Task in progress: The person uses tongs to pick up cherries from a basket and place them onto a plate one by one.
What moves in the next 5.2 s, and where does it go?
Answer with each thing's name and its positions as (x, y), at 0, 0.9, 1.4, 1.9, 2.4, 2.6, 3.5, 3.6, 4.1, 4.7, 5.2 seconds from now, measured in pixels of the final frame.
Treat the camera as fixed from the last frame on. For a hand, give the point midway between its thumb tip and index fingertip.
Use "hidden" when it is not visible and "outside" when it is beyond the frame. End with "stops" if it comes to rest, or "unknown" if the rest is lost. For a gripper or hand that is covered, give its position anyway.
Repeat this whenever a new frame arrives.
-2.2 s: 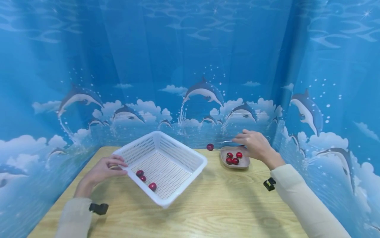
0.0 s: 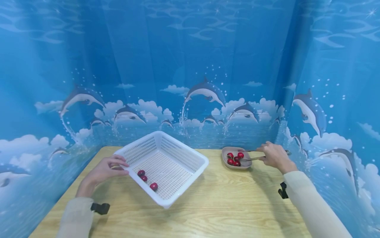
metal tongs: (257, 155) (235, 141) (218, 143) (197, 153) (186, 157) (183, 159) (168, 168) stops
right hand: (257, 156) (231, 142) (214, 145) (198, 153) (184, 160) (180, 162) (170, 169) stops

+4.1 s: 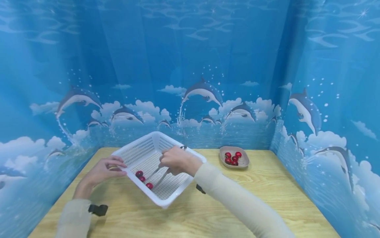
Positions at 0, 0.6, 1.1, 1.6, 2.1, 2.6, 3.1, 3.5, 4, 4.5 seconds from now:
metal tongs: (163, 169) (163, 170) (163, 170) (163, 170) (170, 163) (178, 157) (191, 154) (203, 150) (219, 147) (234, 147)
red cherry: (149, 186) (149, 185) (148, 185) (150, 183) (154, 176) (161, 168) (171, 161) (181, 155) (198, 150) (213, 149)
right hand: (164, 172) (166, 172) (166, 171) (166, 171) (172, 165) (181, 159) (193, 154) (206, 150) (223, 147) (239, 147)

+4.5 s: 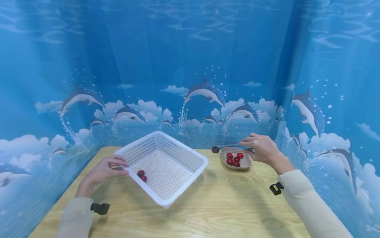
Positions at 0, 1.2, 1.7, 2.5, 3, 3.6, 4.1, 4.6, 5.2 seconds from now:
metal tongs: (236, 147) (258, 155) (260, 158) (256, 153) (239, 146) (224, 145) (215, 146) (208, 148) (199, 153)
red cherry: (215, 149) (239, 157) (242, 160) (243, 163) stops
right hand: (241, 148) (259, 157) (262, 158) (256, 154) (240, 148) (225, 146) (217, 147) (209, 149) (198, 154)

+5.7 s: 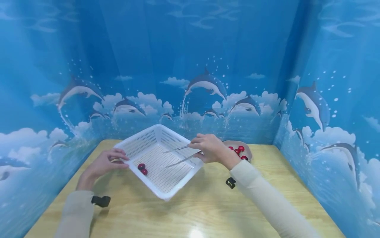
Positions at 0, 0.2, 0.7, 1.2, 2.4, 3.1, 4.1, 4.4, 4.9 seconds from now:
metal tongs: (189, 151) (184, 152) (169, 155) (162, 158) (161, 161) (165, 157) (174, 151) (177, 150) (184, 147)
red cherry: (144, 172) (144, 172) (144, 172) (144, 172) (147, 172) (148, 170) (155, 162) (158, 160) (163, 155)
right hand: (188, 152) (184, 154) (171, 156) (164, 159) (164, 162) (166, 159) (174, 154) (177, 152) (184, 148)

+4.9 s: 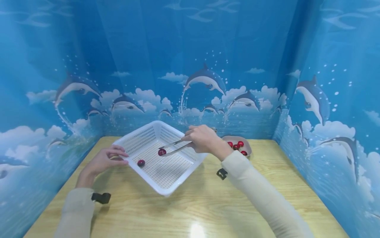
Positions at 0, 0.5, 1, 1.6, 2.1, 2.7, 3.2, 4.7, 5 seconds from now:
metal tongs: (183, 143) (192, 141) (200, 139) (211, 137) (218, 137) (222, 135) (228, 135) (249, 139) (252, 140)
red cherry: (162, 152) (170, 149) (178, 145) (189, 142) (196, 142) (200, 138) (206, 138) (229, 141) (231, 141)
right hand: (183, 144) (192, 142) (200, 141) (212, 138) (218, 138) (224, 136) (229, 136) (248, 139) (251, 141)

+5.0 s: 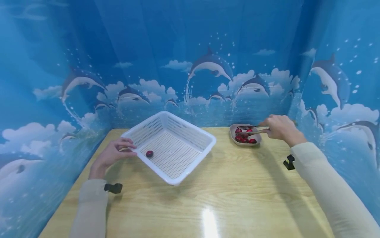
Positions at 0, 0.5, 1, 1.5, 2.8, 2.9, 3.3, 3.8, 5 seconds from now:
metal tongs: (261, 129) (269, 130) (271, 132) (270, 132) (247, 121) (244, 120) (231, 121) (215, 122) (177, 134)
red cherry: (239, 131) (249, 132) (250, 133) (250, 134) (251, 137) stops
right hand: (261, 130) (268, 131) (270, 133) (269, 133) (244, 122) (241, 121) (228, 122) (213, 124) (177, 135)

